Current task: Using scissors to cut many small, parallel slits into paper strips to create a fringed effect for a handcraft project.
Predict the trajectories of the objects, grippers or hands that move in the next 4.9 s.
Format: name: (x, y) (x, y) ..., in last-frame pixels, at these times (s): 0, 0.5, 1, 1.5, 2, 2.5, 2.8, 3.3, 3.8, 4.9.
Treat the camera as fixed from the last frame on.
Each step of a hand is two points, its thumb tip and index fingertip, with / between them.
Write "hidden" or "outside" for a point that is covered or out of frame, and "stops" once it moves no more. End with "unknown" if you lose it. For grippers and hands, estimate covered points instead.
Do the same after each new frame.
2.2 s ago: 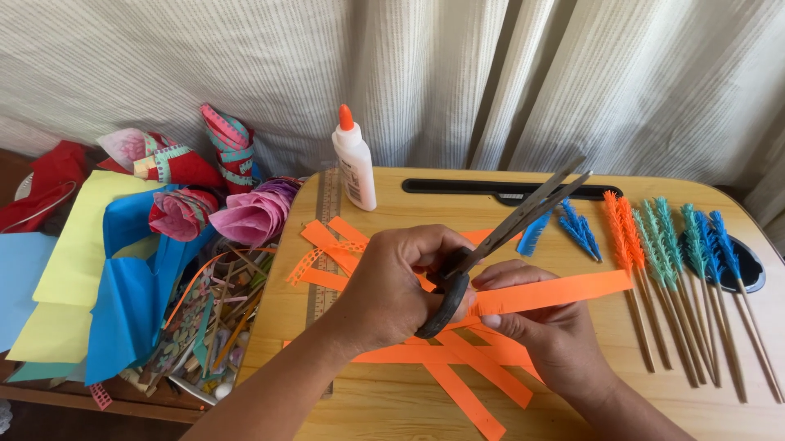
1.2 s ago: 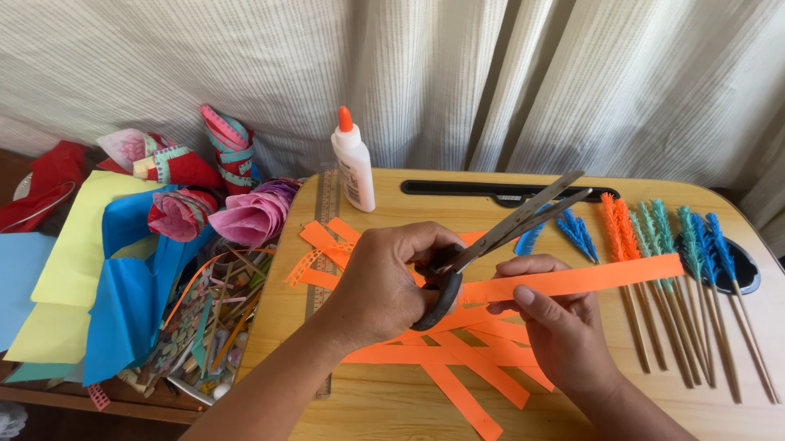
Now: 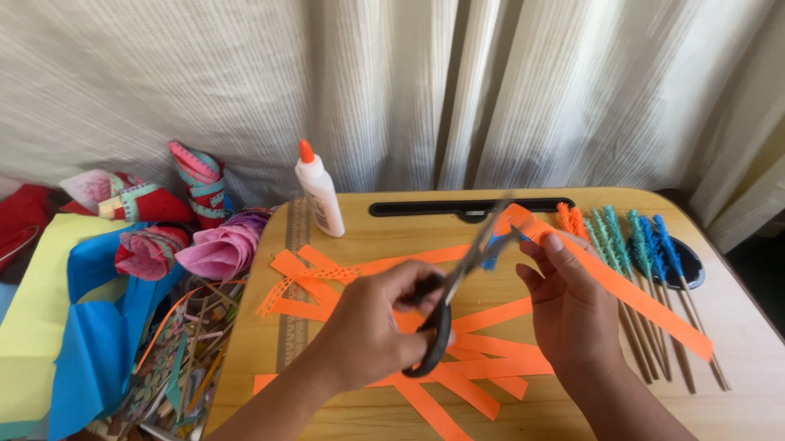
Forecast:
black-handled scissors: (457, 277) (477, 290) (470, 289) stops
orange paper strip with fringe: (584, 260) (577, 264) (543, 270) (551, 275) (545, 272) stops
left hand: (444, 332)/(448, 294) (457, 343)/(462, 323) (457, 338)/(462, 318) (458, 334)/(468, 307) (465, 333)/(473, 299) (463, 333)/(471, 293) (465, 335)/(463, 281) (468, 333)/(464, 284) (467, 328)/(472, 293) (462, 327)/(458, 281)
right hand: (549, 239)/(550, 237) (541, 246)/(531, 246) (508, 262)/(501, 265) (509, 263)/(502, 271) (509, 263)/(505, 259) (510, 262)/(504, 260) (511, 260)/(503, 257) (509, 264)/(502, 263) stops

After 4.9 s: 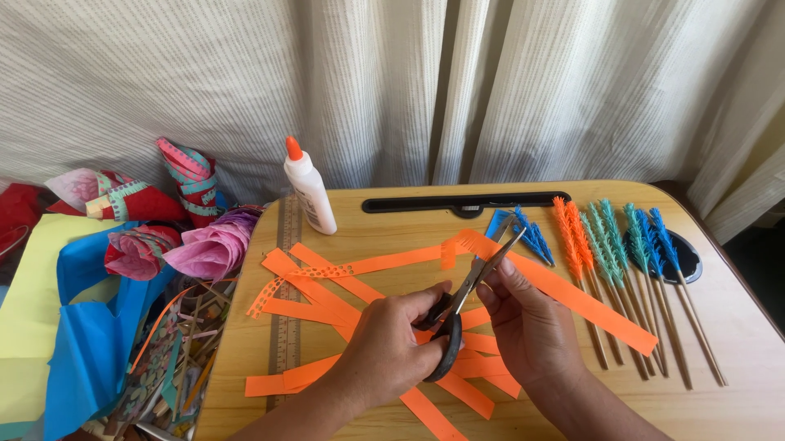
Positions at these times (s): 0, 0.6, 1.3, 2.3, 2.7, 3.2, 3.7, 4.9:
left hand: (455, 333)/(452, 285) (457, 335)/(451, 285) (448, 333)/(445, 281) (454, 337)/(448, 285) (452, 336)/(448, 283) (446, 333)/(448, 285) (451, 331)/(446, 309) (447, 329)/(442, 283)
right hand: (503, 264)/(496, 267) (506, 263)/(498, 260) (506, 264)/(501, 261) (503, 263)/(500, 261) (503, 265)/(500, 261) (503, 263)/(501, 261) (503, 263)/(501, 261) (504, 267)/(534, 233)

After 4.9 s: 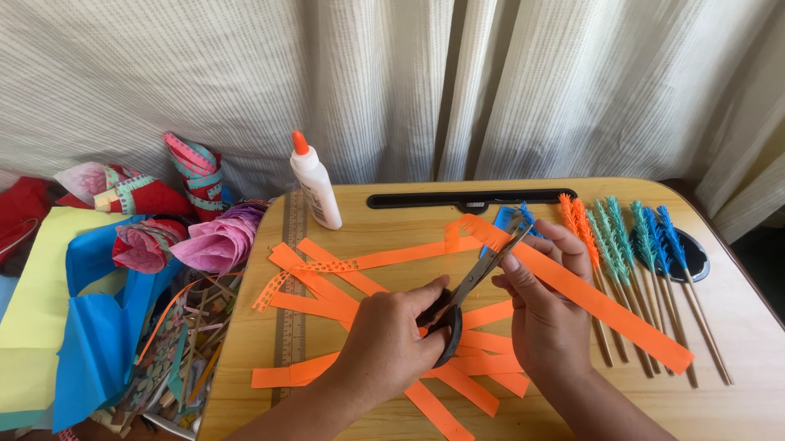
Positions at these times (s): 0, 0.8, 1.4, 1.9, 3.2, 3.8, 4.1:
left hand: (450, 324)/(447, 279) (452, 334)/(445, 335) (451, 327)/(453, 297) (449, 325)/(450, 287) (443, 328)/(438, 278) (445, 325)/(445, 282) (449, 326)/(449, 288)
right hand: (509, 262)/(539, 228) (506, 262)/(526, 251) (506, 262)/(525, 249) stops

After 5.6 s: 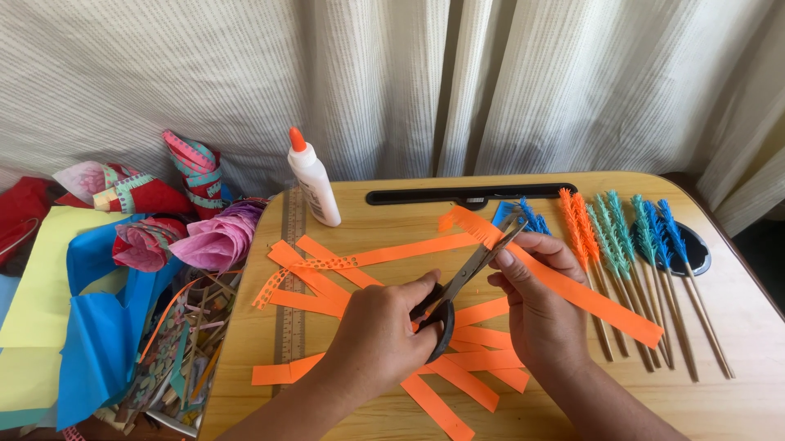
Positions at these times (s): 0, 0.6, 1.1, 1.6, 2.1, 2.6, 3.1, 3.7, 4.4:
left hand: (442, 318)/(439, 273) (444, 323)/(448, 293) (440, 320)/(436, 274) (444, 322)/(444, 312) (439, 320)/(440, 279) (444, 323)/(441, 309) (441, 323)/(439, 314) (441, 324)/(444, 308) (443, 325)/(428, 329)

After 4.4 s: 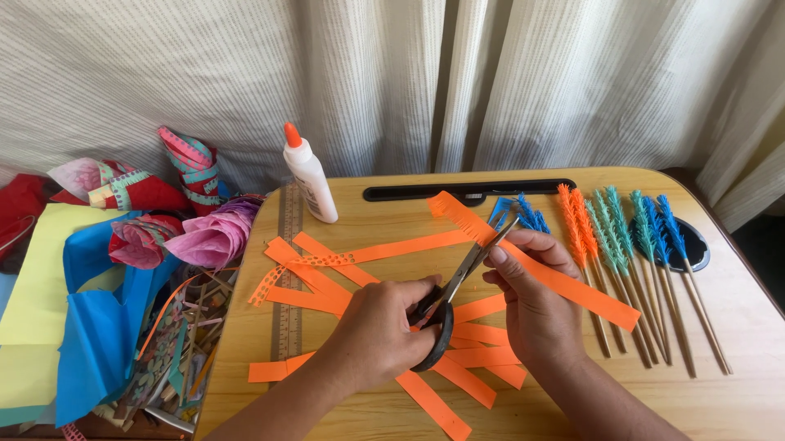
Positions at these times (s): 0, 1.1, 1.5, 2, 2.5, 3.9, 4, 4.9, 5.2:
black-handled scissors: (455, 279) (455, 279) (455, 277) (455, 278) (454, 276) (453, 277) (452, 276) (448, 280) (415, 274)
orange paper strip with fringe: (513, 251) (509, 251) (509, 248) (507, 249) (506, 248) (502, 245) (501, 245) (507, 241) (507, 232)
left hand: (440, 322)/(425, 326) (442, 320)/(441, 312) (439, 318)/(441, 280) (438, 322)/(419, 322) (436, 317)/(433, 270) (435, 317)/(436, 303) (432, 315)/(430, 269) (438, 329)/(423, 319) (439, 333)/(420, 287)
right hand: (496, 255)/(512, 242) (496, 254)/(511, 242) (497, 253)/(511, 242) (494, 255)/(510, 243) (496, 254)/(511, 242) (496, 254)/(510, 242) (496, 254)/(510, 242) (505, 250)/(518, 239) (524, 235)/(530, 233)

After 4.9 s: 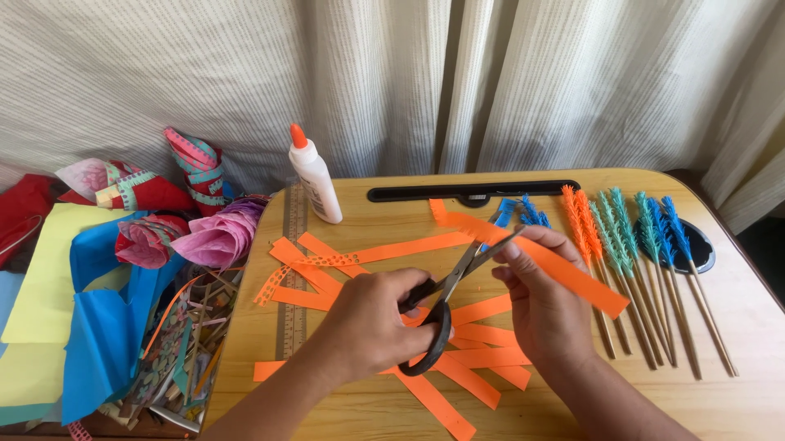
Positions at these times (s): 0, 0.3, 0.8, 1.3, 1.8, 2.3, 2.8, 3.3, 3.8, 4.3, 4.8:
black-handled scissors: (453, 279) (420, 273) (355, 201) (352, 200) (410, 196) (411, 206) (461, 300) (471, 284) (478, 276) stops
orange paper strip with fringe: (512, 240) (512, 231) (459, 230) (505, 236) (480, 247) (465, 265) (532, 223) (524, 237) stops
white glue bottle with orange cap: (315, 179) (315, 179) (315, 179) (289, 205) (283, 244) stops
left hand: (442, 328)/(427, 318) (443, 331)/(425, 285) (384, 230)/(385, 214) (390, 240)/(381, 217) (424, 272)/(404, 229) (421, 280)/(407, 246) (437, 347)/(438, 328) (450, 332)/(450, 310) (461, 318)/(469, 296) (462, 317)/(467, 281) (461, 317)/(464, 275)
right hand: (509, 249)/(522, 238) (529, 234)/(535, 232) (507, 249)/(512, 251) (518, 244)/(532, 236) (502, 260)/(506, 245) (490, 270)/(484, 264) (547, 237)/(529, 245) (529, 248)/(515, 236) (525, 247)/(511, 236) (526, 246)/(513, 237) (525, 246)/(510, 231)

